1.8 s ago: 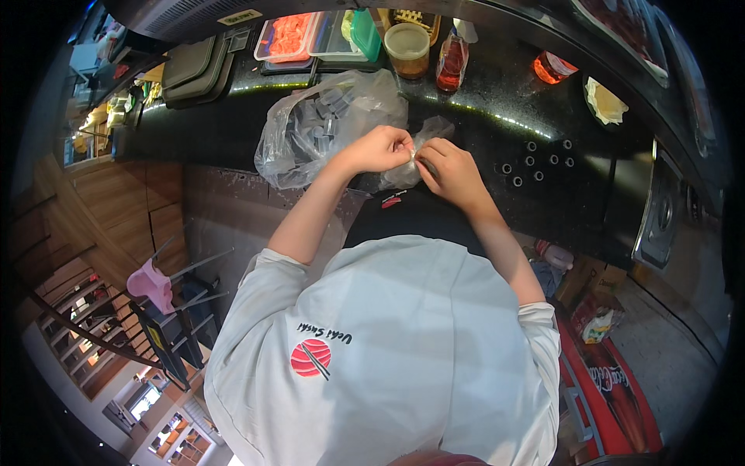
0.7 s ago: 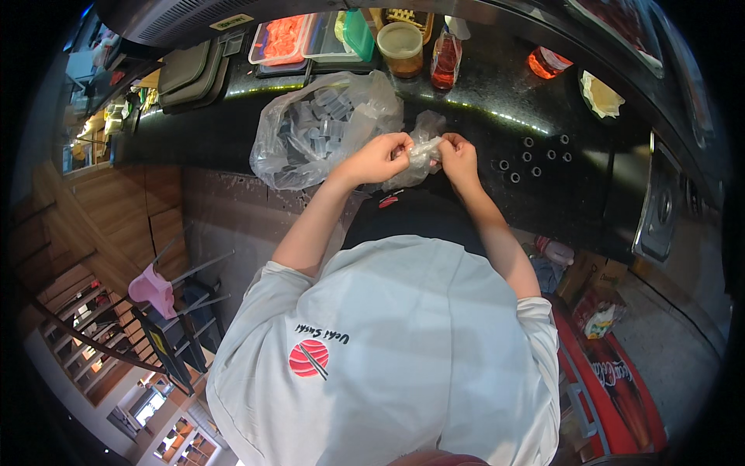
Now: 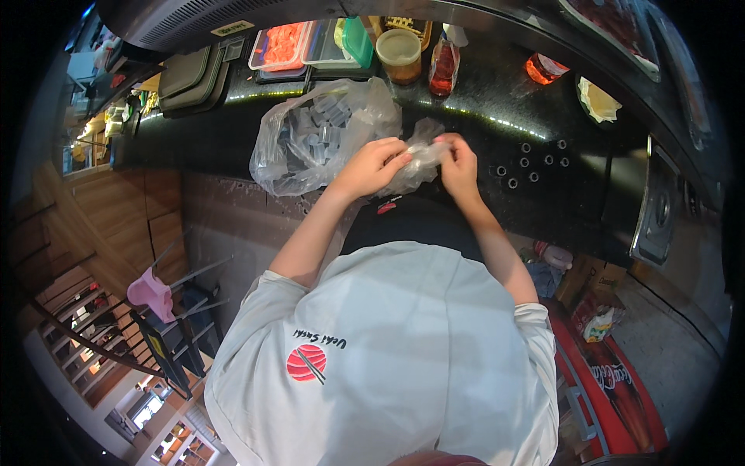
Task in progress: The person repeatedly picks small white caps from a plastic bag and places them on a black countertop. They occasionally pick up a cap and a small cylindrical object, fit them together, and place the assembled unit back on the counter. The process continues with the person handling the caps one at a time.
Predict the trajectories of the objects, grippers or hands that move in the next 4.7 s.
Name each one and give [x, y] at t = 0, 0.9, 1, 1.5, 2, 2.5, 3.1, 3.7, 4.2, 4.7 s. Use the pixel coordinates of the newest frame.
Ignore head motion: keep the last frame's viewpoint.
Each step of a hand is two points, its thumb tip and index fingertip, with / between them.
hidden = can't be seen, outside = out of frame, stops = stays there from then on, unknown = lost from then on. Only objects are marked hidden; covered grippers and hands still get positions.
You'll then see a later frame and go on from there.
small clear plastic bag of caps: [419, 158] [427, 156] [429, 156] [415, 149] [422, 153] [418, 153] [405, 136] [421, 134] [406, 138] [416, 145]
left hand: [406, 159]/[404, 162] [409, 157]/[418, 153] [412, 154]/[418, 150] [393, 117]/[393, 114] [406, 137]/[419, 114] [418, 129]/[426, 122] [397, 106]/[389, 115] [415, 157]/[411, 160] [363, 131]/[367, 110] [420, 171]/[407, 178]
right hand: [438, 146]/[435, 137] [422, 176]/[435, 175] [419, 176]/[432, 169] [429, 192]/[442, 193] [429, 189]/[441, 179] [424, 178]/[431, 176] [416, 204]/[416, 201] [430, 164]/[426, 150] [453, 157]/[458, 144] [436, 150]/[422, 142]

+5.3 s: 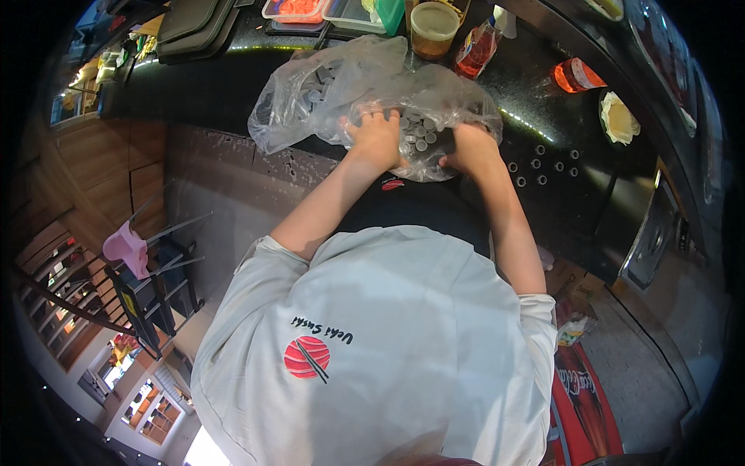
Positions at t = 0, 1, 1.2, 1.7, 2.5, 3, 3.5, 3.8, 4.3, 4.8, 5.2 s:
small white cap: hidden hidden hidden [432, 146] [520, 179] stops
small white cap: hidden hidden hidden hidden hidden hidden hidden hidden hidden [458, 151] [543, 183]
left hand: [402, 160]/[392, 109] [400, 137]/[399, 129] [400, 140]/[399, 134] [407, 141]/[403, 136] [395, 126]/[393, 127] [399, 125]/[398, 125] [408, 126]/[404, 123] [405, 129]/[402, 125] [409, 139]/[408, 135] stops
right hand: [446, 163]/[448, 122] [404, 119]/[403, 103] [407, 119]/[405, 101] [438, 154]/[435, 148] [516, 186]/[519, 184] [520, 181]/[520, 187] [519, 180]/[521, 183] [451, 163]/[451, 160] [436, 129]/[435, 114] [461, 156]/[462, 152] [543, 186]/[544, 183]

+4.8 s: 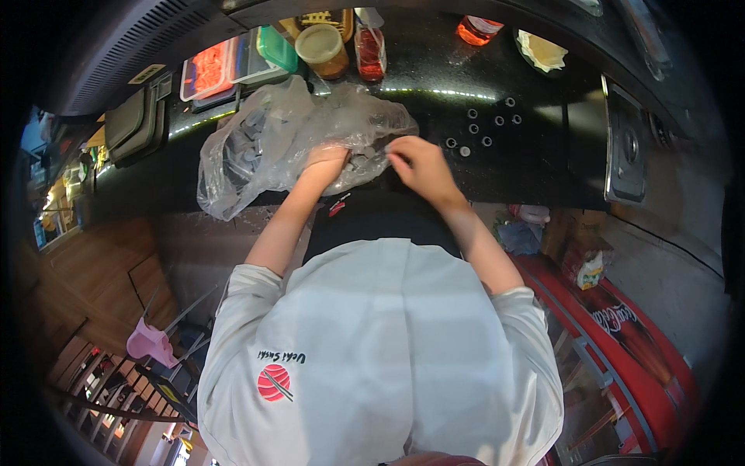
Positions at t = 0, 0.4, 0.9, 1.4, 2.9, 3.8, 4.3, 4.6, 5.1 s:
small white cap: [389, 151] [492, 144] [486, 141] hidden hidden hidden hidden hidden hidden
left hand: [347, 155]/[340, 153] [350, 154]/[344, 151] [350, 155]/[341, 156] [350, 156]/[343, 153] [441, 170]/[440, 164] [447, 147]/[445, 145] [444, 149]/[445, 145] [441, 153]/[448, 145] [452, 153]/[452, 149]
right hand: [393, 155]/[393, 151] [493, 148]/[493, 144] [488, 145]/[488, 144] [474, 148]/[477, 146] [478, 142]/[478, 139] [474, 132]/[473, 131] stops

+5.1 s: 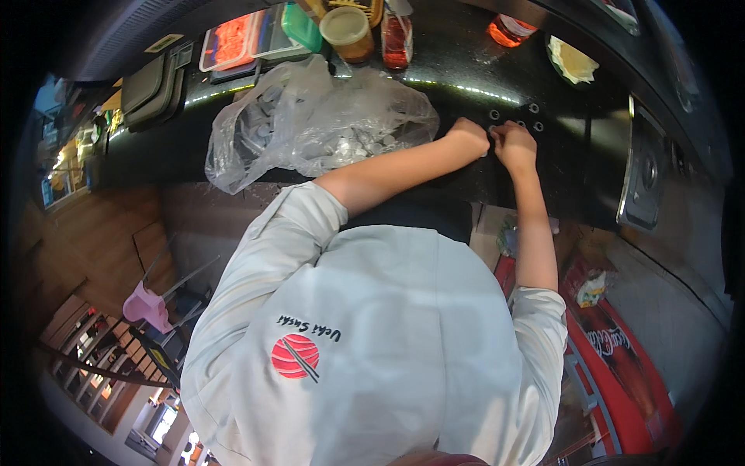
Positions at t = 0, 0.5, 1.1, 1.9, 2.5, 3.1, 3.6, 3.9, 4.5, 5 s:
small white cap: hidden hidden hidden [386, 159] [406, 207] [455, 161] [517, 123] stops
left hand: [469, 151]/[468, 147] [406, 155]/[405, 150] [357, 174]/[346, 165] [355, 152]/[356, 150] [353, 155]/[353, 150] [363, 158]/[360, 154] [476, 123]/[475, 119] [491, 119]/[490, 116] stops
right hand: [496, 135]/[494, 132] [465, 138]/[464, 133] [379, 152]/[370, 142] [387, 164]/[386, 157] [414, 208]/[410, 204] [461, 160]/[465, 157] [521, 127]/[524, 126] [515, 128]/[518, 124] stops

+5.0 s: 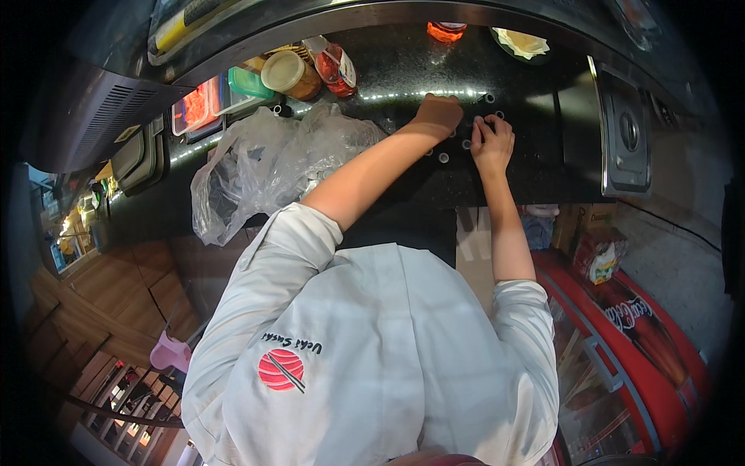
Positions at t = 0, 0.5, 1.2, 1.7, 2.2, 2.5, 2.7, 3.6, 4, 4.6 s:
small white cap: hidden hidden hidden hidden hidden hidden hidden hidden [432, 252] [502, 118]
left hand: [448, 120]/[448, 120] [455, 187]/[454, 178] [331, 151]/[333, 128] [313, 155]/[316, 151] [318, 165]/[315, 163] [326, 169]/[318, 165] [329, 164]/[321, 161] [335, 154]/[330, 145] [344, 182]/[338, 179] [465, 132]/[463, 130]
right hand: [476, 126]/[478, 118] [478, 126]/[479, 120] [387, 161]/[384, 158] [335, 161]/[330, 152] [336, 159]/[326, 149] [343, 165]/[340, 158] [344, 169]/[343, 161] [399, 256]/[397, 249] [433, 260]/[432, 249] [500, 123]/[502, 120]

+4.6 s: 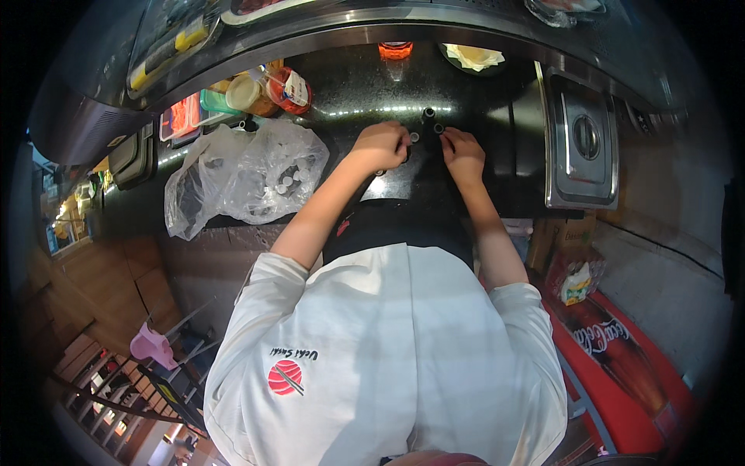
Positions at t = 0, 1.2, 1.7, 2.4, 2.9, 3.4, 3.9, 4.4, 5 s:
small dark sauce bottle: [381, 174] [381, 174] [381, 174] [381, 174] [381, 174] [381, 174] [381, 174] [391, 172] [397, 172]
small white cap: [381, 171] [381, 171] [381, 171] [381, 171] [381, 171] [381, 171] [381, 171] [391, 168] [396, 167]
small white cap: hidden hidden hidden hidden hidden [278, 177] [309, 194] hidden hidden
left hand: [402, 146]/[401, 144] [424, 123]/[427, 118] [421, 122]/[425, 117] [380, 163]/[384, 152] [286, 173]/[286, 168] [284, 180]/[278, 167] [304, 205]/[301, 193] [307, 215]/[312, 210] [297, 214]/[301, 211]
right hand: [443, 137]/[446, 134] [434, 134]/[434, 130] [436, 132]/[435, 129] [445, 133]/[442, 126] [448, 127]/[449, 120] [341, 169]/[336, 162] [321, 191]/[315, 183] [386, 174]/[387, 162] [389, 173]/[391, 161]

